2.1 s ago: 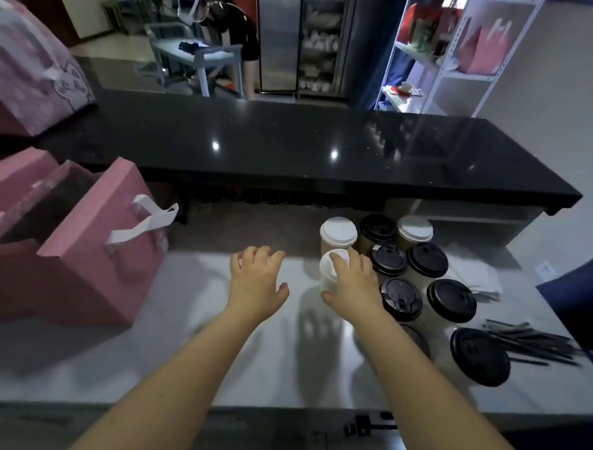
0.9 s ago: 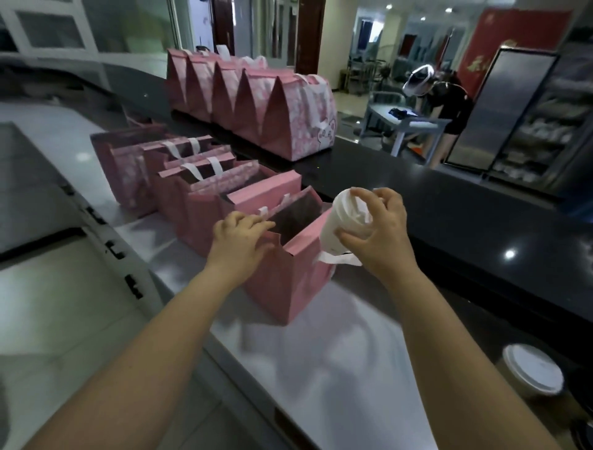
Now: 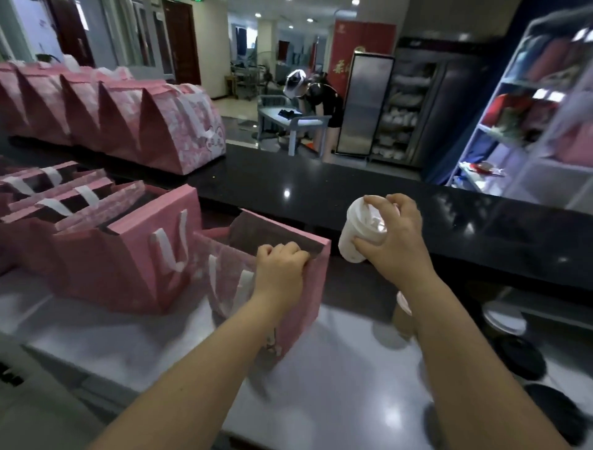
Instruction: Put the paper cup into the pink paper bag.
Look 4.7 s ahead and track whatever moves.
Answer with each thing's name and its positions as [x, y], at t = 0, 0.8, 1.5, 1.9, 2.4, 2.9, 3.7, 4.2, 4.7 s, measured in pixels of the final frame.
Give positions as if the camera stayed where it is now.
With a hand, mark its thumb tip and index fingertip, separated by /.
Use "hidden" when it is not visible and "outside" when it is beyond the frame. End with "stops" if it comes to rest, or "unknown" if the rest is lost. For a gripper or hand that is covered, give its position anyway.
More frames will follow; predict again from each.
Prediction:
white paper cup with white lid: [361, 229] [393, 242] [351, 308] [301, 295] [298, 303] [296, 296] [287, 313] [309, 304] [309, 304]
pink paper bag with cat print: [262, 283] [339, 319] [333, 324] [317, 314] [321, 315] [320, 317] [316, 323] [323, 312] [323, 312]
left hand: [298, 264]/[305, 264] [320, 257]/[324, 253] [288, 324]/[323, 256] [276, 322]/[308, 245] [278, 317]/[298, 243] [272, 322]/[297, 245] [275, 321]/[295, 247] [315, 252]/[328, 231] [413, 262]/[422, 250]
right hand: [354, 240]/[364, 199] [385, 255]/[396, 210] [342, 307]/[356, 279] [299, 291]/[316, 264] [295, 310]/[306, 273] [297, 301]/[308, 265] [282, 323]/[293, 287] [337, 264]/[333, 243] [426, 304]/[426, 278]

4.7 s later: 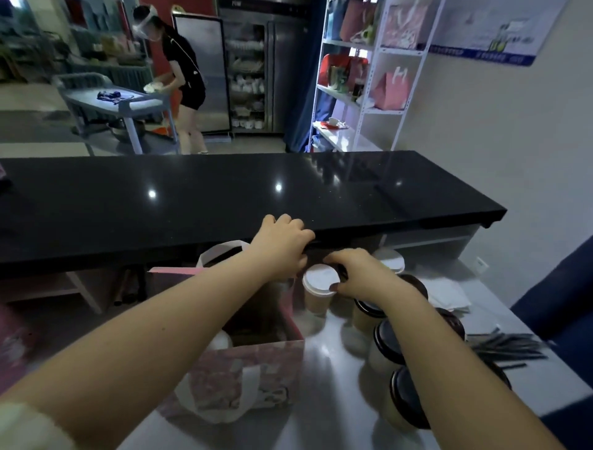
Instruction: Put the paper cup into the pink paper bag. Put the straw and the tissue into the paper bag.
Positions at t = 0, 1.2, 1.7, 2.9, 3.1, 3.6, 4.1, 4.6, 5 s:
brown paper cup with white lid: [320, 288] [271, 249] [244, 323] [258, 351] [263, 339] stops
pink paper bag with cat print: [232, 348] [232, 348] [233, 345] [259, 354] [271, 358] stops
left hand: [307, 252]/[311, 234] [217, 320]/[220, 307] [216, 356]/[218, 259] [219, 324]/[232, 274] [245, 287]/[258, 269] [433, 313]/[442, 303] [489, 325]/[484, 309] [482, 324]/[482, 310] [479, 314]/[481, 303]
right hand: [332, 288]/[323, 260] [264, 262]/[267, 196] [235, 338]/[241, 286] [241, 346]/[242, 296] [290, 311]/[284, 288] [502, 346]/[493, 321] [539, 357]/[523, 343] [501, 355]/[489, 338] [515, 334]/[512, 335]

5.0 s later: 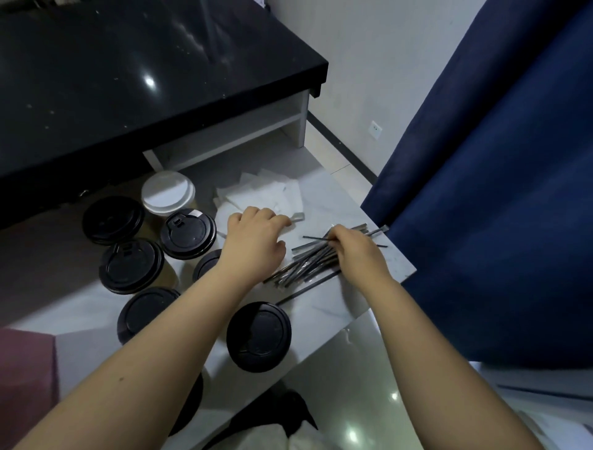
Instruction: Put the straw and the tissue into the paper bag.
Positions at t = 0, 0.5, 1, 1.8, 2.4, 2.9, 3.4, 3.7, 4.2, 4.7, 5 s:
pink paper bag with cat print: [26, 385] [26, 385] [26, 385] [26, 385] [11, 353] outside stops
black wrapped straws: [343, 241] [329, 232] [316, 217] outside outside hidden hidden hidden hidden hidden hidden
white tissue: [261, 197] [261, 197] [261, 197] [261, 197] [261, 197] [261, 197] [261, 197] [261, 197] [261, 197] [250, 200] [228, 177]
left hand: [280, 237]/[288, 218] [276, 236]/[285, 217] [257, 227]/[266, 205] outside outside outside [15, 358]/[36, 311] [177, 272]/[182, 247] [218, 195]/[216, 177] [215, 182]/[215, 166] [185, 169]/[182, 148]
right hand: [335, 240]/[331, 241] [303, 242]/[303, 238] [304, 225]/[297, 226] outside outside outside [70, 355]/[61, 333] [232, 283]/[222, 268] [262, 209]/[261, 200] [253, 200]/[260, 202] [242, 170]/[246, 173]

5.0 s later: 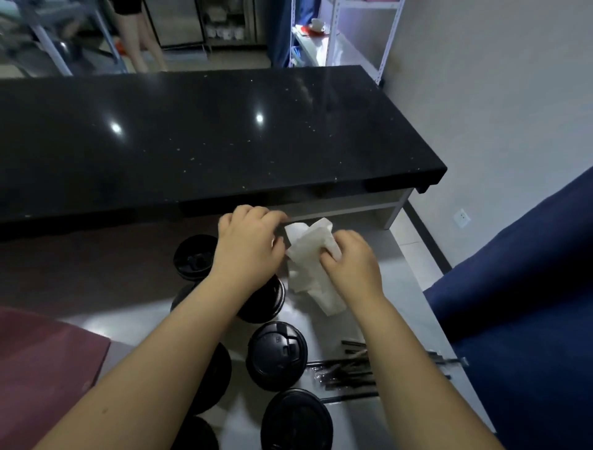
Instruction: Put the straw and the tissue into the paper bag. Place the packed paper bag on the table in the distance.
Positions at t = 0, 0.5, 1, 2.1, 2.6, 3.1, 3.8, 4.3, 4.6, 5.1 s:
pink paper bag with cat print: [46, 371] [46, 371] [97, 334] [124, 327] [120, 335] [118, 344] [118, 348] [100, 343] [86, 338] [93, 325]
white tissue: [313, 255] [71, 225] outside hidden hidden hidden hidden hidden hidden hidden
left hand: [278, 238]/[282, 216] [7, 238]/[15, 194] outside outside outside outside outside outside outside outside
right hand: [328, 250]/[332, 256] [112, 223]/[118, 215] outside outside outside outside outside outside outside outside

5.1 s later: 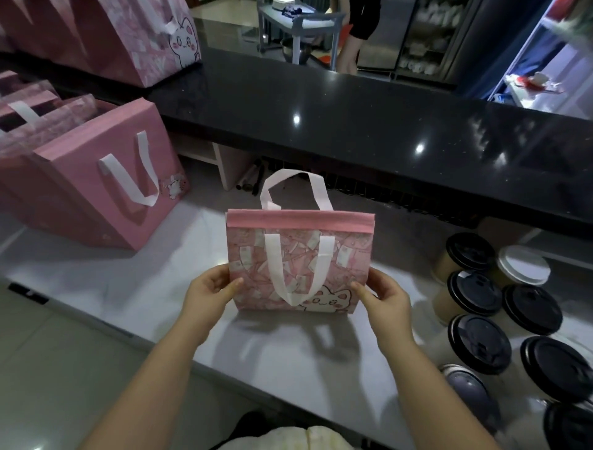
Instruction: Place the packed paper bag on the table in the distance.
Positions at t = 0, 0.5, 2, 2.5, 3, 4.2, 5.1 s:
pink paper bag with cat print: [298, 262] [299, 256] outside hidden outside outside outside
left hand: [242, 281]/[242, 267] [239, 281]/[240, 270] outside unknown
right hand: [349, 285]/[357, 267] [354, 287]/[353, 274] outside outside outside outside outside

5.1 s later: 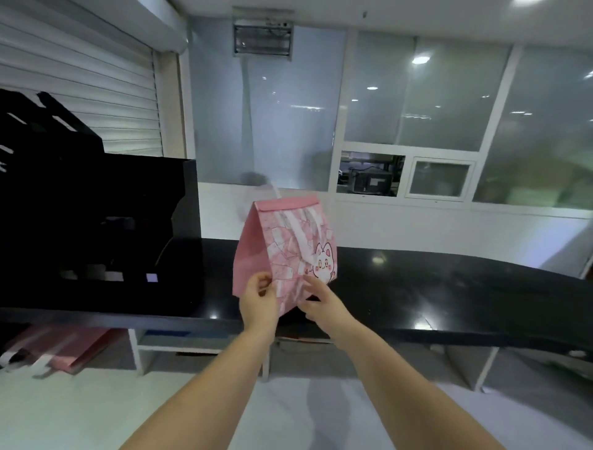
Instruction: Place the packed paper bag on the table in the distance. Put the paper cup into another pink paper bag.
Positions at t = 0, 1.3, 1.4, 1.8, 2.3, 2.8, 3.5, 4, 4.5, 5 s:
pink paper bag with cat print: [285, 252] [277, 247] [274, 247] [278, 255] hidden hidden hidden hidden hidden hidden
left hand: [274, 283]/[275, 277] [260, 277]/[249, 262] [265, 273]/[259, 257] [390, 284]/[399, 267] unknown
right hand: [298, 303]/[303, 276] [297, 281]/[299, 276] [301, 281]/[306, 274] [431, 298]/[429, 281] unknown

